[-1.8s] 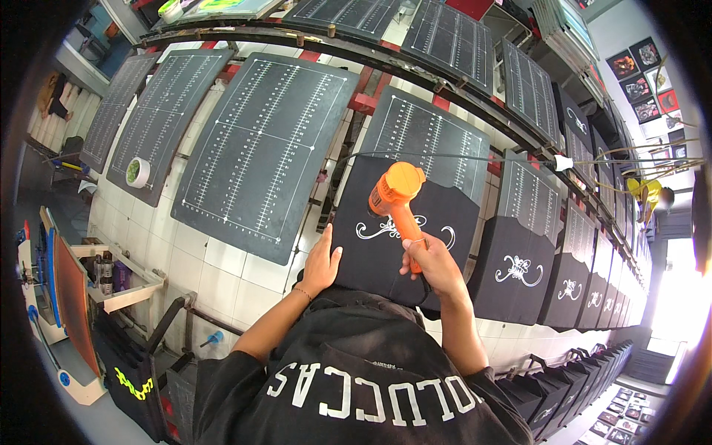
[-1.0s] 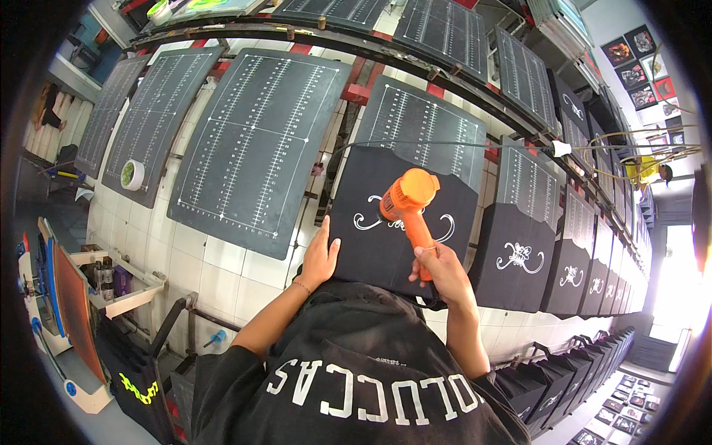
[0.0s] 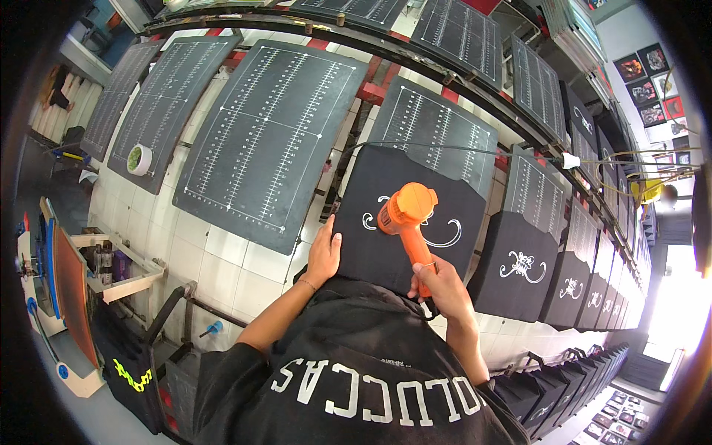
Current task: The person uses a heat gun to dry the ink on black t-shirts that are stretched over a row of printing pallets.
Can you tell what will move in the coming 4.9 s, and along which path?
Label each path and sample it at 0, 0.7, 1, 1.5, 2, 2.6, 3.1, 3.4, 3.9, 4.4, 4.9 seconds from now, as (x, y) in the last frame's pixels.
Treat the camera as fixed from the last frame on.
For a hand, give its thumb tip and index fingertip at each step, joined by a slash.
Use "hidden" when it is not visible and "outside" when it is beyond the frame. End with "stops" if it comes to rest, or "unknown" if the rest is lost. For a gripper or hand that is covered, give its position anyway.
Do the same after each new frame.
orange heat gun: (407, 217) (391, 200) (388, 204) (393, 210) (465, 231) (524, 342) (535, 396) (540, 413) outside outside outside
left hand: (339, 235)/(332, 217) (333, 235)/(327, 218) (320, 229)/(321, 224) (320, 179)/(327, 193) (397, 148)/(396, 136) (339, 262)/(329, 254) (492, 335)/(485, 334) (531, 343)/(528, 342) (570, 350)/(566, 352) (564, 369)/(560, 370) (555, 379)/(550, 376)
right hand: (416, 264)/(411, 266) (400, 250)/(397, 251) (400, 253)/(397, 254) (398, 262)/(398, 263) (451, 274)/(440, 276) (506, 356)/(500, 350) (523, 397)/(525, 391) (535, 411)/(533, 409) (520, 439)/(512, 443) (510, 444)/(502, 444) (512, 442)/(502, 442)

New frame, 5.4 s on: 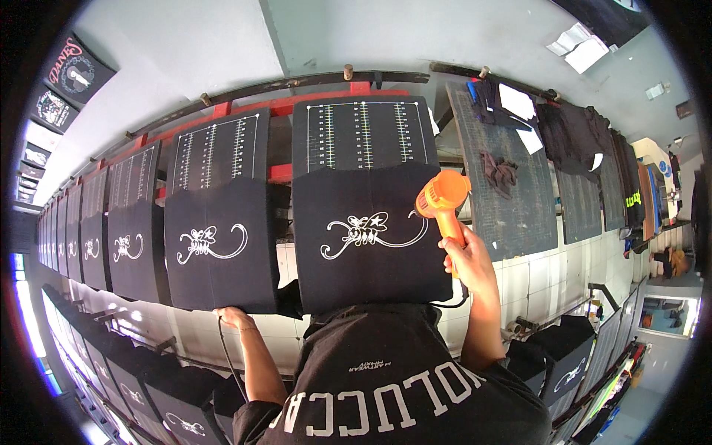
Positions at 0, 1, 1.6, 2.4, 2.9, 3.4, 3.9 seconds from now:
orange heat gun: (444, 202) (452, 223) (436, 236) (401, 231) (383, 225) (367, 225) (363, 204)
left hand: (214, 309)/(222, 304) (211, 304)/(227, 304) (213, 303)/(224, 302) (214, 303)/(226, 302) (210, 311)/(220, 303) (198, 304)/(210, 300) (199, 302)/(211, 300)
right hand: (445, 243)/(446, 222) (451, 263)/(453, 243) (444, 278)/(440, 261) (413, 274)/(412, 255) (397, 264)/(395, 251) (381, 265)/(381, 248) (372, 244)/(374, 226)

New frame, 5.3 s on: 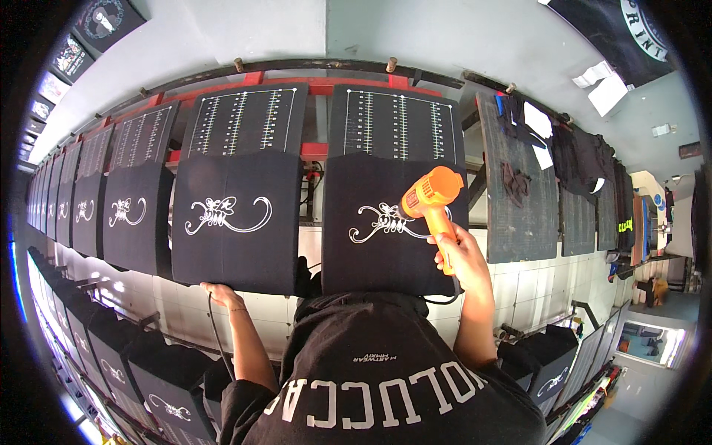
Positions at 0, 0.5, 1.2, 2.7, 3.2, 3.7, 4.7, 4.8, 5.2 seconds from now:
orange heat gun: (433, 200) (442, 207) (405, 212) (417, 209) (426, 215) (416, 222) (399, 222) (394, 225) (382, 232)
left hand: (201, 282)/(213, 277) (202, 279)/(216, 280) (165, 282)/(170, 278) (182, 253)/(178, 253) stops
right hand: (439, 237)/(435, 226) (445, 245)/(443, 232) (414, 251)/(410, 237) (423, 248)/(420, 235) (426, 253)/(424, 240) (419, 263)/(418, 246) (406, 263)/(407, 244) (403, 268)/(402, 248) (394, 276)/(392, 255)

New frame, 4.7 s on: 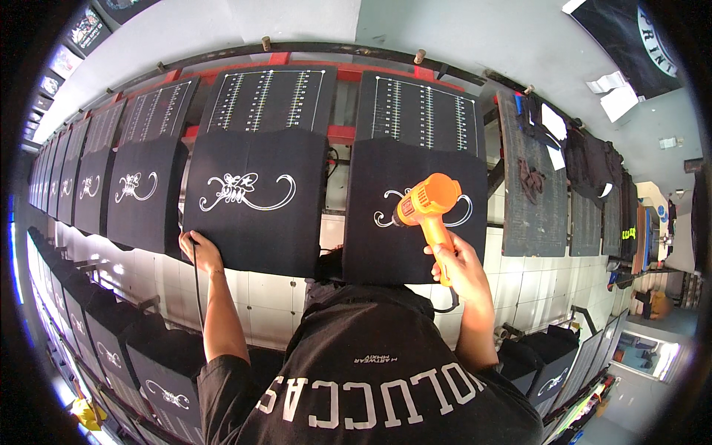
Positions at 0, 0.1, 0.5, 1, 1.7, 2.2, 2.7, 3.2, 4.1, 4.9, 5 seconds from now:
orange heat gun: (428, 206) (424, 209) (412, 215) (403, 202) (312, 190) (272, 156) (272, 160) (282, 160) (281, 185) (252, 195) (250, 195)
left hand: (192, 232)/(188, 233) (192, 232)/(188, 233) (192, 232)/(188, 232) (193, 233)/(188, 233) (150, 272)/(155, 266) (125, 256)/(134, 254) (127, 246)/(137, 247) (129, 243)/(139, 243) (129, 242)/(141, 240) stops
right hand: (435, 247)/(434, 228) (432, 251)/(430, 232) (423, 259)/(420, 238) (413, 243)/(412, 226) (327, 228)/(321, 229) (274, 190)/(278, 191) (268, 195)/(276, 193) (275, 193)/(286, 191) (277, 221)/(284, 217) (248, 231)/(260, 222) (247, 231)/(257, 222)

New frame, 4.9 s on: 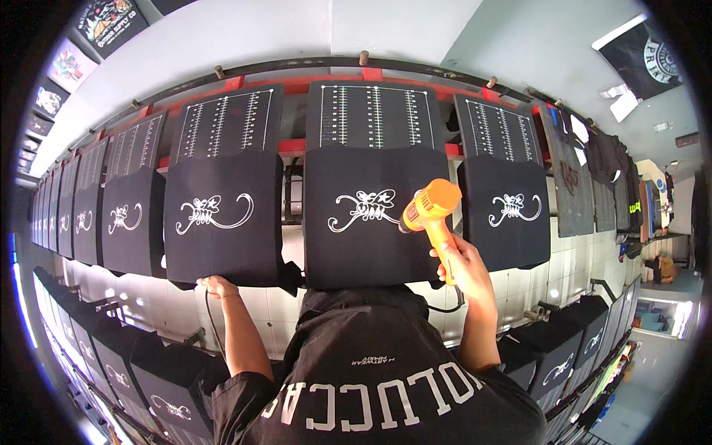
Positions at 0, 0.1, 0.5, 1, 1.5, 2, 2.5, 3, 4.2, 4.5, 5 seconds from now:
orange heat gun: (432, 211) (430, 211) (413, 207) (401, 195) (399, 184) (412, 189) (412, 178) (393, 183) (352, 181) (347, 185) (383, 188)
right hand: (443, 244)/(437, 235) (442, 243)/(434, 235) (429, 240)/(422, 230) (414, 231)/(409, 224) (410, 219)/(405, 212) (427, 222)/(420, 215) (423, 208)/(417, 204) (411, 213)/(404, 206) (373, 211)/(365, 205) (368, 215)/(363, 210) (399, 220)/(394, 211)

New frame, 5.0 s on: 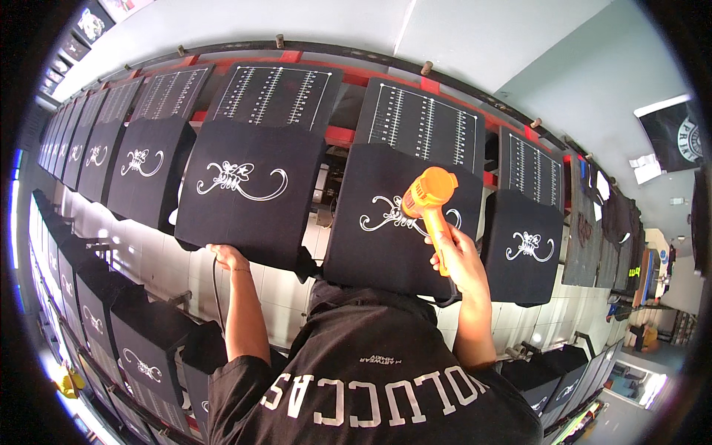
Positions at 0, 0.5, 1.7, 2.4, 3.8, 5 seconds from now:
orange heat gun: (429, 200) (444, 207) (408, 206) (388, 216) (412, 210) (484, 206)
left hand: (208, 241)/(223, 235) (207, 242)/(227, 240) (210, 240)/(223, 241) (210, 241)/(222, 240) (212, 233)/(229, 239) (203, 245)/(218, 250)
right hand: (439, 234)/(433, 224) (446, 240)/(441, 234) (418, 242)/(414, 230) (403, 251)/(398, 240) (421, 247)/(419, 234) (486, 234)/(477, 228)

